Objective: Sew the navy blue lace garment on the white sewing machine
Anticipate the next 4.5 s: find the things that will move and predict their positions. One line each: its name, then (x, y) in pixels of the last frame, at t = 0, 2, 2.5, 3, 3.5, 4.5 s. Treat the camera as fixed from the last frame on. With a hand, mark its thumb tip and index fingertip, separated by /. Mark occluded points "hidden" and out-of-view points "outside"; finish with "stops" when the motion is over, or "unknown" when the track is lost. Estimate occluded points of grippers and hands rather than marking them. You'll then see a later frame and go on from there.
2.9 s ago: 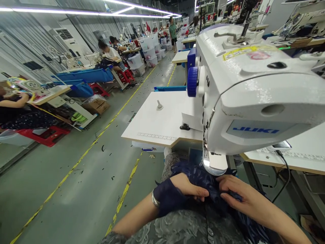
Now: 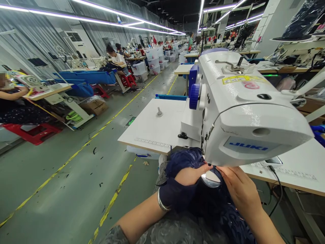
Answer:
right hand: (223, 173)/(218, 166) (224, 166)/(221, 160) (225, 167)/(222, 162) (224, 166)/(222, 165) (221, 167)/(218, 163) (229, 177)/(230, 184)

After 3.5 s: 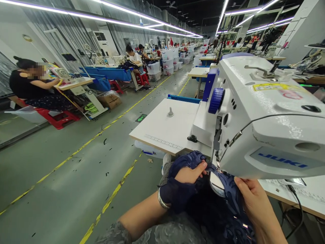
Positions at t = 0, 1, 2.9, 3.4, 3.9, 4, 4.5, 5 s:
navy blue lace garment: (212, 201) (222, 206) (217, 202) stops
left hand: (206, 162)/(206, 174) (205, 169)/(200, 180) (217, 169)/(217, 172) (221, 172)/(219, 173) (220, 173)/(220, 173) (220, 174)/(220, 172) (223, 176)/(226, 176) (220, 185)/(227, 175)
right hand: (234, 176)/(230, 172) (242, 189)/(243, 196) (235, 174)/(230, 177) unknown

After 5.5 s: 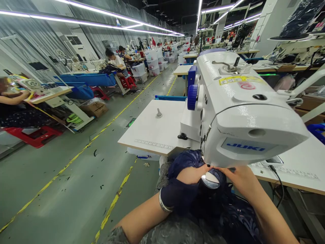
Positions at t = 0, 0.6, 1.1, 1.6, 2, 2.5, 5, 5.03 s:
navy blue lace garment: (209, 196) (209, 195) (208, 194) (208, 194) (208, 193) (206, 194) (192, 183) (192, 183)
left hand: (207, 175)/(215, 166) (211, 178)/(217, 165) (212, 177)/(219, 172) (210, 177)/(218, 169) (212, 180)/(217, 173) unknown
right hand: (219, 164)/(217, 166) (224, 171)/(218, 169) (225, 174)/(215, 170) (219, 168)/(215, 166) (215, 165)/(210, 156) (225, 168)/(220, 158) (222, 167)/(219, 159) (222, 167)/(219, 159)

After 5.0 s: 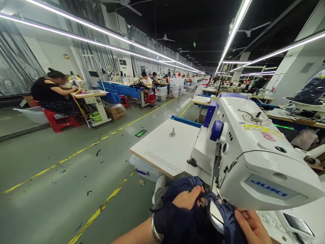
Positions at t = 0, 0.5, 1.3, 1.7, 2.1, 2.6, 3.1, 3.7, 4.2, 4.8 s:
navy blue lace garment: (201, 218) (205, 227) outside outside (213, 238) (215, 235) (217, 237) stops
left hand: (200, 186)/(205, 195) (204, 190)/(208, 201) (217, 236)/outside (220, 240)/outside (217, 198)/(213, 197) (221, 200)/(216, 193) (220, 199)/(217, 197) (223, 206)/(222, 203) (223, 201)/(226, 205) (221, 210)/(228, 207)
right hand: (237, 209)/(233, 199) (241, 213)/(239, 217) outside/(223, 243) outside (235, 210)/(230, 213) unknown

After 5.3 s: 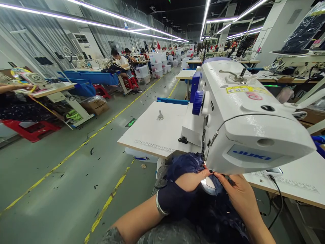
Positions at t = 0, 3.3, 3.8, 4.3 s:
navy blue lace garment: (206, 201) (200, 194) (197, 199) (203, 212)
right hand: (217, 174)/(214, 173) (222, 174)/(219, 169) (223, 178)/(222, 174) (241, 228)/(240, 223)

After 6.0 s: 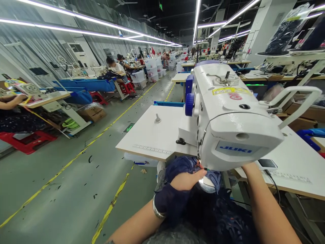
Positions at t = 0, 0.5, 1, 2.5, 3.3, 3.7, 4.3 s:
left hand: (206, 171)/(203, 170) (206, 169)/(202, 169) (206, 169)/(201, 168) (207, 179)/(213, 170) (206, 186)/(214, 171) (205, 175)/(204, 167) (201, 170)/(201, 165)

